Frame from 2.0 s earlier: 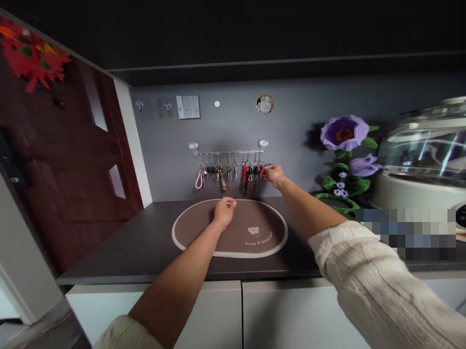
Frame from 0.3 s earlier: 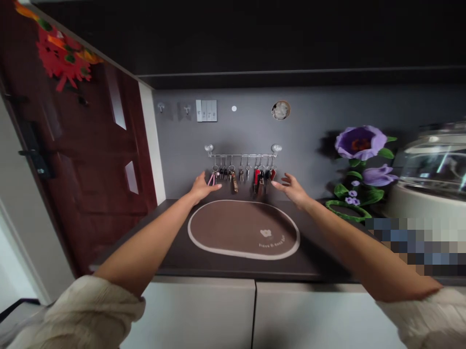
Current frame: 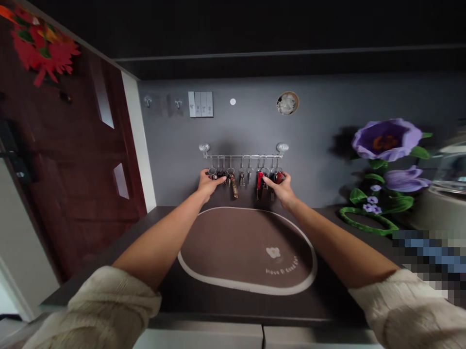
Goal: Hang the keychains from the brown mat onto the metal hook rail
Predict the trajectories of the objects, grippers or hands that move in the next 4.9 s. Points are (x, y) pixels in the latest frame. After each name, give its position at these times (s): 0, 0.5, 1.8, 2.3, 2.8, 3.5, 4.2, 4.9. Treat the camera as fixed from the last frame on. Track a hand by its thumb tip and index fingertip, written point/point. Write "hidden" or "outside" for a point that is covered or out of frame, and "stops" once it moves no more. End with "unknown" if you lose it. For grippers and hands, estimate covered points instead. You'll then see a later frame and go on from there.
pink loop keychain: (211, 176) (220, 175) (215, 226) (212, 228) stops
brown strap keychain: (234, 187) (240, 188) (220, 248) stops
bunch of red and black keychains: (267, 182) (265, 180) (270, 240) stops
small silver key on ring: (249, 176) (249, 176) (249, 176) (248, 176) (252, 164) hidden hidden hidden
silver keys on ring: (242, 178) (242, 178) (242, 178) (242, 176) (247, 163) (243, 239) stops
left hand: (227, 177)/(212, 169) (239, 175)/(222, 167) (226, 224)/(222, 212) (217, 220)/(213, 221) (216, 220)/(216, 221) (216, 211)/(214, 200) (195, 188)/(197, 217) (211, 191)/(211, 194)
right hand: (265, 178)/(280, 171) (258, 174)/(276, 170) (268, 223)/(274, 222) (237, 179)/(249, 177) (247, 166)/(248, 166) (247, 216)/(244, 212) (290, 190)/(285, 221) (235, 197)/(236, 195)

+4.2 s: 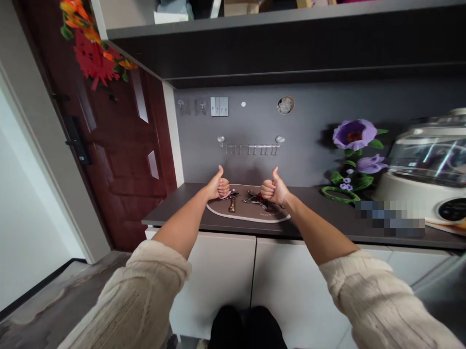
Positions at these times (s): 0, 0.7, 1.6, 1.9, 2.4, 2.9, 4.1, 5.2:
pink loop keychain: (226, 195) (226, 195) (226, 195) (226, 195) (225, 194) (226, 189) (238, 170) (233, 185)
left hand: (219, 165)/(220, 183) (227, 170)/(227, 171) (224, 185)/(226, 186) (224, 185)/(226, 186) (222, 183)/(223, 184) (222, 182)/(223, 183) (228, 178)/(230, 179) (227, 173)/(228, 175)
right hand: (278, 167)/(274, 186) (243, 173)/(244, 173) (235, 188)/(233, 190) (234, 190)/(229, 190) (232, 191)/(229, 189) (232, 190)/(232, 190) (235, 174)/(234, 173) (231, 176)/(231, 177)

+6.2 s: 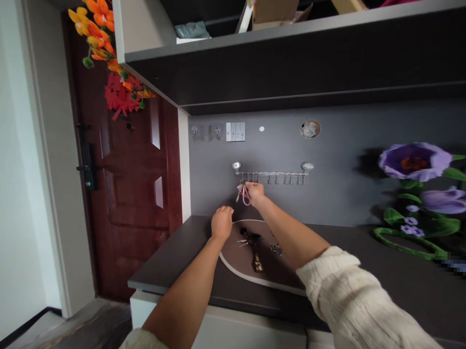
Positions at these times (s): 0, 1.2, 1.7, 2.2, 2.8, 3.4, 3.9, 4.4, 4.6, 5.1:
small black key fob: hidden hidden (243, 232) (243, 231) (245, 227) (246, 221) (250, 211) (252, 190) (251, 187) (248, 188)
left hand: (232, 211)/(233, 213) (237, 218)/(239, 218) (237, 226)/(239, 225) (238, 227)/(240, 226) (241, 222)/(244, 222) (244, 218)/(245, 219) (243, 220)/(244, 221) stops
right hand: (245, 184)/(244, 184) (251, 203)/(250, 203) (247, 232)/(248, 233) (246, 232)/(246, 233) (248, 221)/(246, 224) (247, 219)/(247, 220) (252, 207)/(252, 210) (254, 185)/(253, 186) (253, 181)/(250, 182) (250, 185)/(249, 186)

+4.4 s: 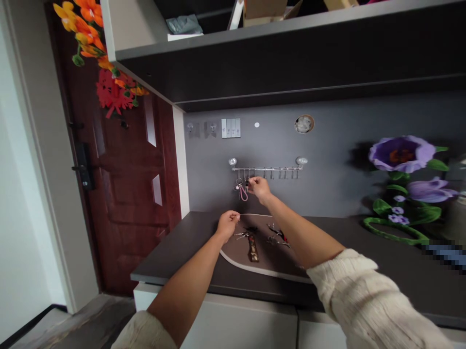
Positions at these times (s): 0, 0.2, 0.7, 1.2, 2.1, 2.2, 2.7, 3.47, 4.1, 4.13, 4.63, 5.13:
brown strap keychain: (253, 248) (253, 248) (253, 248) (253, 248) (253, 248) (253, 248) (251, 244) (252, 242) (256, 240) (256, 239) (259, 231) (259, 195)
left hand: (240, 216)/(241, 216) (240, 216)/(240, 216) (239, 216)/(240, 216) (238, 216)/(239, 216) (245, 235)/(248, 234) (245, 233)/(248, 234) (241, 224)/(243, 228) (242, 217)/(244, 219) stops

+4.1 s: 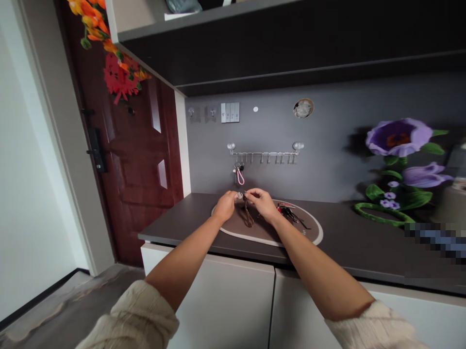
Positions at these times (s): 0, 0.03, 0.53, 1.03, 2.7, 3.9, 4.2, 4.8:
brown strap keychain: (247, 213) (247, 213) (249, 205) (253, 175) (250, 178) stops
round black key fob: (244, 207) (244, 207) (244, 207) (244, 207) (244, 207) (244, 207) (245, 204) (250, 199)
right hand: (246, 194)/(246, 195) (246, 194)/(246, 194) (249, 186)/(249, 187) (250, 161)/(251, 162) unknown

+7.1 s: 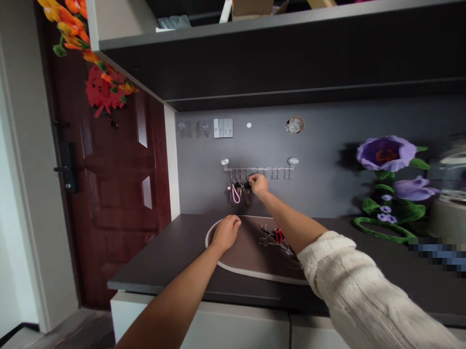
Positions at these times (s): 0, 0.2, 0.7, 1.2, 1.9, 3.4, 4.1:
small silver key on ring: hidden hidden hidden hidden (265, 228) (265, 213) (262, 185)
left hand: (238, 222)/(241, 224) (238, 222)/(241, 224) (238, 223)/(240, 225) (247, 221)/(247, 219) (251, 225)/(253, 225) (257, 224)/(259, 228) (258, 218)/(261, 221)
right hand: (252, 181)/(247, 180) (252, 181)/(248, 180) (256, 183)/(253, 182) (264, 204)/(262, 202) (264, 227)/(264, 226) (268, 209)/(267, 211) (265, 181)/(264, 181)

